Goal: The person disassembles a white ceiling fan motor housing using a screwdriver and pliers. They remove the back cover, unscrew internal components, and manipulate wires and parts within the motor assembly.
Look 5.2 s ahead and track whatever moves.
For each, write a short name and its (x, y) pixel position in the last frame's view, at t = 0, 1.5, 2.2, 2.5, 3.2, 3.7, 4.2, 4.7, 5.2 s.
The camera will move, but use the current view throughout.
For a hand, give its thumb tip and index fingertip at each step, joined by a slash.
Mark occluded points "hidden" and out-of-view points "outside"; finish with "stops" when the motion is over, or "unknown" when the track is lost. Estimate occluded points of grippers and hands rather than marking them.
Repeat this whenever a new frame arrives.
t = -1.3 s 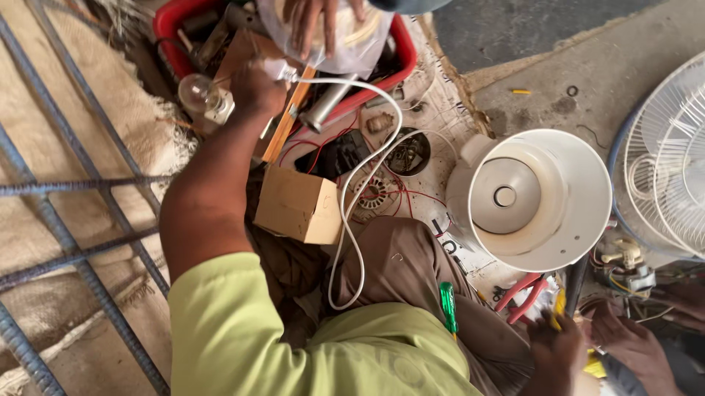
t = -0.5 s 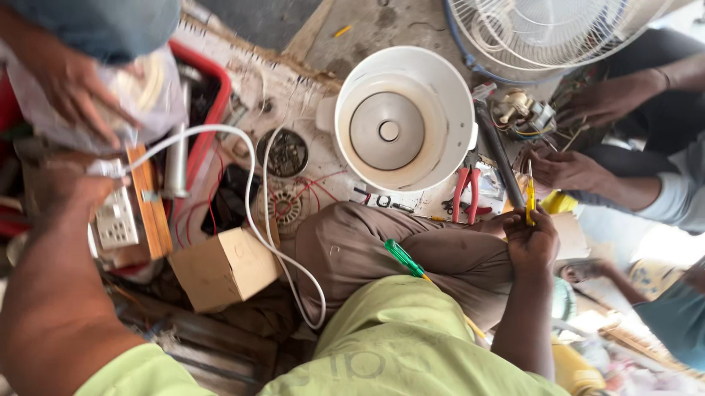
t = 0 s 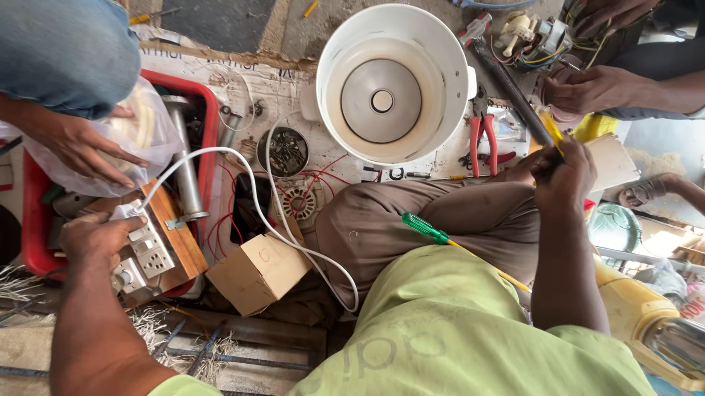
white rice cooker housing: (391, 86) (382, 102) (419, 130) (436, 125) (413, 114) (401, 135) (413, 136) (409, 136) (409, 129)
round white vented base cover: hidden hidden (472, 120) (479, 120) (414, 112) (404, 133) (415, 134) stops
small yellow screwdriver: (550, 126) (554, 159) (505, 142) (540, 149) (522, 146) (510, 143) (512, 154) (444, 172) hidden
small white plastic foot: hidden hidden (482, 165) (483, 171) (412, 160) (417, 179) (429, 177) stops
small white plastic foot: hidden hidden (466, 81) (460, 80) (378, 85) (363, 122) (373, 122) stops
small white plastic foot: hidden hidden (510, 103) (535, 97) (468, 88) (445, 100) (456, 95) stops
left hand: (144, 220)/(119, 214) (417, 180)/(403, 148) (381, 105)/(381, 105) (375, 108)/(387, 112) (360, 127)/(345, 135) (362, 153)/(357, 159) (418, 188)/(406, 164) (426, 187)/(421, 166) (425, 182)/(423, 163)
right hand: (563, 140)/(558, 137) (544, 171)/(546, 162) (507, 125)/(487, 123) (526, 144)/(512, 140) (458, 155)/(456, 143) (496, 161)/(494, 149) (515, 164)/(527, 133) (450, 180)/(452, 173) (441, 175)/(440, 174)

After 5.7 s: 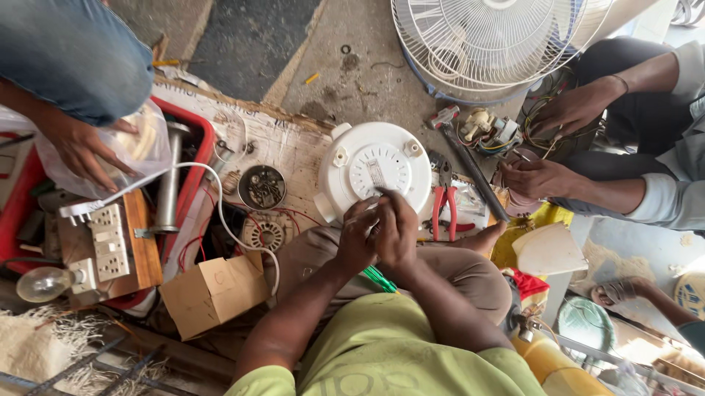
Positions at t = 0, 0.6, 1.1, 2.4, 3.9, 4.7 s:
small yellow screwdriver: hidden hidden hidden hidden (445, 144) (422, 154)
small white plastic foot: (375, 219) (370, 221) hidden hidden (287, 188) hidden
left hand: (379, 226)/(381, 217) (383, 216)/(377, 212) (374, 215)/(373, 210) (379, 227)/(372, 220) (300, 203)/(295, 201) (304, 207)/(298, 206)
right hand: (376, 203)/(367, 198) (379, 215)/(375, 198) (376, 225)/(371, 211) (382, 224)/(378, 208) (454, 148)/(464, 129) (425, 159)/(430, 146)

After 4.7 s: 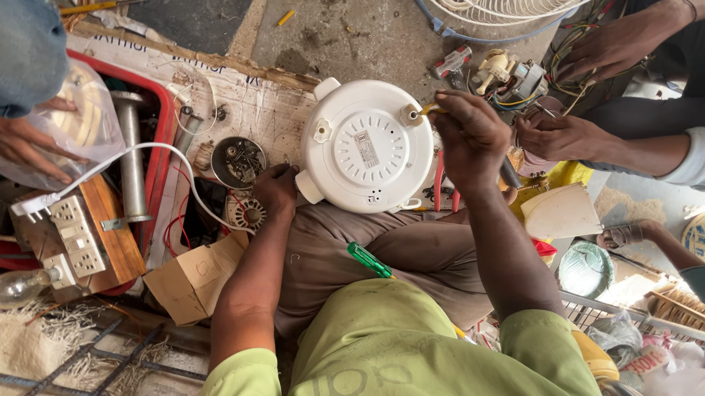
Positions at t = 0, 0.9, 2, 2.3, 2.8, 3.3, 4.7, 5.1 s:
round white vented base cover: (370, 146) (370, 146) (364, 143) (367, 154) (377, 151) (377, 151) (348, 152) (347, 153)
small yellow screwdriver: (428, 109) (425, 105) (417, 108) (415, 108) (427, 111) (465, 167) (431, 179) (431, 179)
long green-handled screwdriver: (383, 271) (383, 271) (383, 271) (383, 271) (390, 276) (361, 203) (586, 88) (553, 83)
left hand: (295, 167)/(289, 166) (297, 169)/(285, 174) (325, 157)/(300, 141) (326, 171)/(306, 156) (369, 267)/(373, 243) (293, 169)/(282, 132) (423, 135)/(408, 104) (422, 134)/(410, 104)
right hand: (432, 115)/(438, 100) (429, 104)/(434, 86) (432, 74)/(449, 93) (418, 80)/(426, 67) (434, 90)/(435, 73) (484, 147)/(483, 137) (618, 99)/(647, 60) (582, 89)/(610, 62)

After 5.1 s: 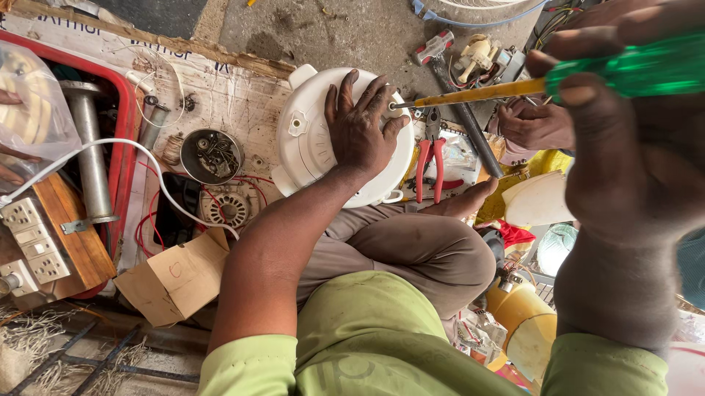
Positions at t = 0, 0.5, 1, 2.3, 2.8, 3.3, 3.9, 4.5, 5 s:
white rice cooker housing: (343, 137) (345, 140) (353, 147) (353, 147) (353, 147) (353, 147) (355, 138) (358, 141) (367, 157)
round white vented base cover: (324, 143) (322, 144) (333, 142) (333, 142) (333, 142) (333, 142) (357, 138) (361, 143) (354, 156)
long green-handled screwdriver: (551, 85) (532, 85) (487, 74) (495, 83) (493, 75) (509, 80) (536, 53) (427, 70) (352, 78)
small white plastic foot: (296, 124) (298, 126) (303, 133) (303, 133) (303, 133) (303, 133) (303, 120) (313, 120) (321, 125)
small white plastic foot: (392, 107) (394, 108) (391, 112) (416, 115) (407, 108) (402, 114) (393, 123) stops
left hand: (405, 120)/(390, 87) (405, 120)/(390, 85) (413, 122)/(402, 75) (440, 110)/(427, 77) (435, 106)/(424, 75) (428, 100)/(382, 6) (327, 130)/(303, 92) (324, 128)/(297, 101) (332, 128)/(319, 114)
right hand: (581, 83)/(615, 51) (507, 96)/(545, 75) (445, 88)/(462, 79) (445, 102)/(462, 69) (440, 106)/(459, 60) (435, 100)/(459, 71) (472, 89)/(487, 62) (365, 111)/(368, 85) (316, 114)/(320, 89)

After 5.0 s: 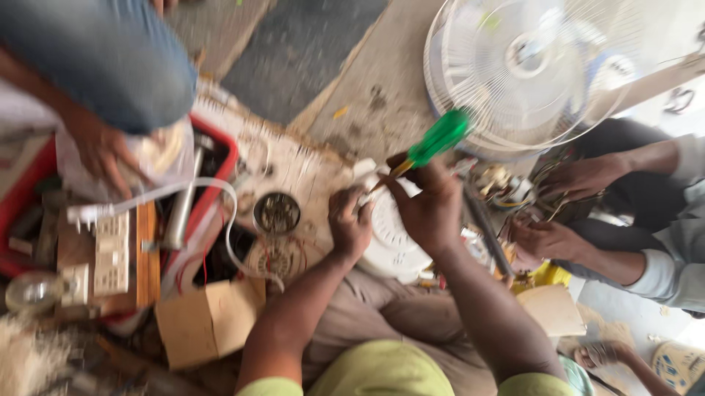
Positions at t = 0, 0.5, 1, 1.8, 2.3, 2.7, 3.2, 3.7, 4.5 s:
white rice cooker housing: (394, 229) (395, 231) (396, 226) (393, 211) stops
round white vented base cover: (388, 223) (392, 229) (395, 229) (398, 208) stops
long green-handled screwdriver: (416, 158) (388, 152) (392, 144) (404, 163) (440, 156) (624, 164) (574, 210) (529, 205) (497, 202)
small white plastic foot: (365, 196) hidden hidden (357, 185) (366, 175) (347, 159) (335, 177) (324, 195) (335, 204)
left hand: (371, 201)/(366, 188) (367, 180)/(371, 170) (372, 178)/(375, 167) (354, 201)/(351, 180) (364, 191)/(366, 158) (347, 175)/(338, 159) (305, 223)/(296, 208) (330, 206)/(317, 185) (341, 214)/(330, 192)
right hand: (384, 176)/(393, 160) (376, 175)/(371, 153) (384, 171)/(380, 153) (385, 181)/(389, 162) (406, 175)/(413, 162) (566, 169)/(565, 166) (590, 216)/(602, 214) (520, 201)/(534, 199) (418, 210)/(429, 198)

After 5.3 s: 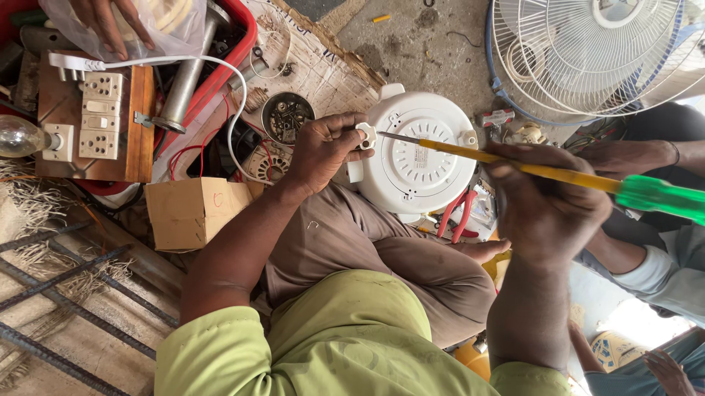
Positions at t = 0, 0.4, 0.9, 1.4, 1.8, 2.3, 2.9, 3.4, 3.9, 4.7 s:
round white vented base cover: (423, 154) (423, 154) (423, 154) (423, 154) (423, 154) (423, 154) (423, 154) (427, 143) (440, 136) (471, 159)
long green-handled screwdriver: (606, 185) (596, 106) (498, 119) (476, 135) (383, 160) (512, 180) (463, 218) stops
small white plastic foot: (365, 136) (326, 139) hidden hidden hidden hidden hidden (343, 126) stops
small white plastic foot: (469, 139) (469, 139) (451, 162) (437, 180) (427, 192) (337, 110) hidden hidden hidden (345, 133)
left hand: (359, 132)/(368, 118) (327, 142)/(327, 130) (344, 146)/(338, 139) (336, 143)/(338, 141) (392, 177)/(397, 177) (327, 107)/(330, 116) (333, 130)/(332, 135) (365, 161)/(365, 155) (381, 171)/(377, 162) (350, 163)/(348, 155)
right hand: (505, 165)/(528, 154) (562, 137)/(570, 128) (475, 144)/(491, 140) (449, 169)/(466, 156) (389, 194)/(403, 171) (512, 224)/(515, 207) (476, 196)/(475, 192) (463, 152)/(464, 146) (481, 144)/(488, 139) (465, 199)/(458, 198)

